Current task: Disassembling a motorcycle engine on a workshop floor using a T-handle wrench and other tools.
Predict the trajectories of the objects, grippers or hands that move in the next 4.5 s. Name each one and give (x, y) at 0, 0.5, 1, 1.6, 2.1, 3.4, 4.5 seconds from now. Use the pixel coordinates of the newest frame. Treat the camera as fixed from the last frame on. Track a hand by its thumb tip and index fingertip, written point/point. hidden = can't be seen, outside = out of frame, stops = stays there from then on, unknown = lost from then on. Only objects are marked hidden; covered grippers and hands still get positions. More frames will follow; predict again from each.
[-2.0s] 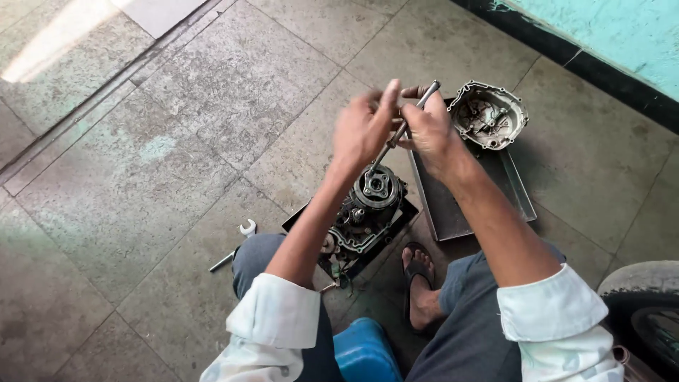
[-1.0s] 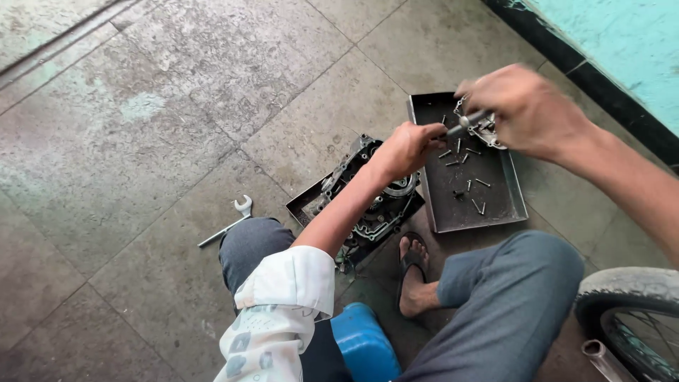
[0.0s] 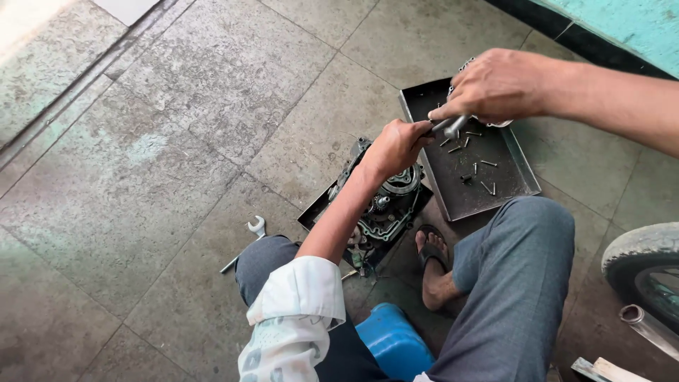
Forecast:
left hand: (431, 138)/(428, 135) (431, 137)/(427, 135) (432, 141)/(428, 138) (425, 138)/(421, 138) (425, 142)/(419, 141) stops
right hand: (470, 108)/(431, 112) (499, 56)/(491, 69) (488, 115)/(446, 111) (455, 90)/(448, 92) (465, 109)/(456, 106) (457, 99)/(452, 84) (424, 111)/(447, 126)

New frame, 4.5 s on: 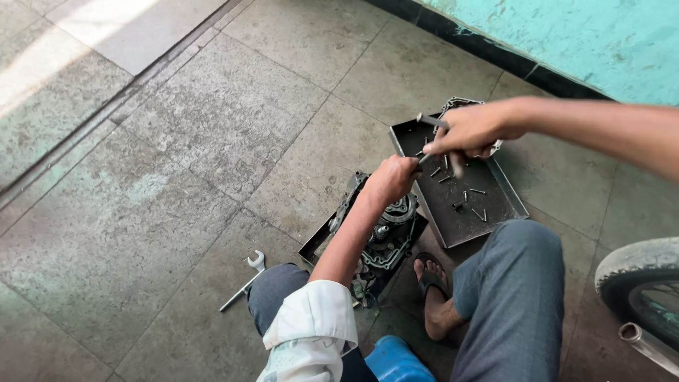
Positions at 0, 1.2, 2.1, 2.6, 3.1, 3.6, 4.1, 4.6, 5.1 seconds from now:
steel T-handle socket wrench: (422, 160) (424, 158) (427, 161) (416, 162) (416, 156) (412, 147) (411, 173) (406, 149) (423, 124)
left hand: (419, 174)/(413, 172) (414, 173)/(410, 172) (412, 178)/(408, 178) (405, 177)/(406, 177) (406, 173)/(405, 172) (406, 166)/(404, 165) (407, 184)/(403, 181) (387, 96)/(386, 81) (428, 90)/(393, 73)
right hand: (424, 142)/(445, 156) (467, 138)/(427, 128) (458, 159)/(443, 135) (457, 137)/(450, 132) (466, 149)/(433, 139) (447, 102)/(428, 86) (434, 155)/(421, 151) (402, 123)/(399, 126) (421, 104)/(425, 78)

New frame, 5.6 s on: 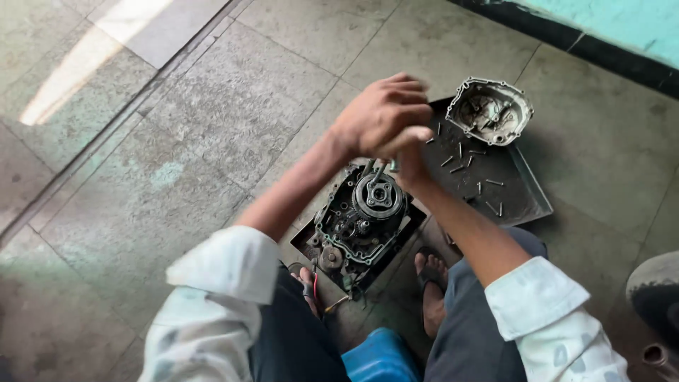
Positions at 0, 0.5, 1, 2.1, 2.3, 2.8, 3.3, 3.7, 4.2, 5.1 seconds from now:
steel T-handle socket wrench: (386, 151) (385, 133) (382, 139) (366, 132) (364, 129) (356, 122) (369, 106) (366, 118) (368, 143) (372, 137)
left hand: (429, 133)/(417, 124) (450, 95)/(407, 92) (428, 103)/(403, 108) (396, 100)/(383, 84) (371, 89)/(366, 87) (381, 99)/(356, 108) (403, 38)/(369, 55) (359, 72)/(356, 74) (400, 112)/(378, 113) (374, 92)/(373, 88)
right hand: (382, 124)/(388, 112) (386, 111)/(377, 130) (391, 124)/(377, 146) (361, 114)/(365, 138) (358, 116)/(359, 132) (355, 115)/(360, 134) (368, 107)/(366, 130) (355, 101)/(353, 116) (364, 122)/(366, 145) (362, 128)/(355, 137)

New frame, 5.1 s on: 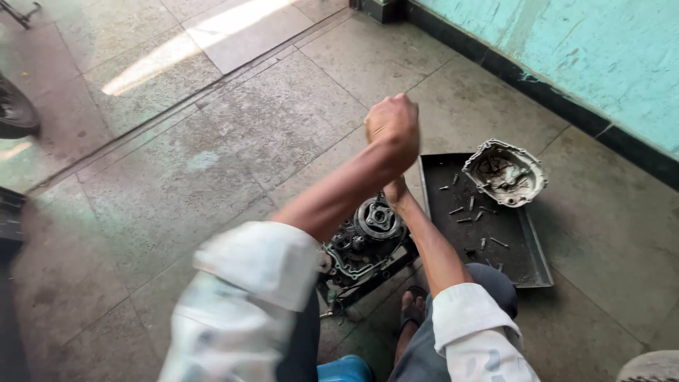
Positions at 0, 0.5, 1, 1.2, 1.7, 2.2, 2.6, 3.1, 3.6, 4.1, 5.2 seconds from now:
left hand: (397, 130)/(397, 127) (414, 151)/(405, 153) (432, 139)/(402, 143) (399, 130)/(393, 134) (428, 159)/(402, 160) (422, 106)/(400, 130) (374, 159)/(389, 132) (400, 171)/(397, 173) (401, 182)/(397, 180) (402, 184)/(397, 181) (387, 169)/(386, 166)
right hand: (382, 162)/(374, 169) (380, 170)/(385, 193) (384, 164)/(385, 184) (382, 161)/(380, 172) (378, 167)/(387, 192) (382, 170)/(379, 180) (389, 170)/(388, 190) (434, 122)/(416, 154) (421, 161)/(396, 159) (416, 164)/(393, 155) (404, 211)/(407, 204)

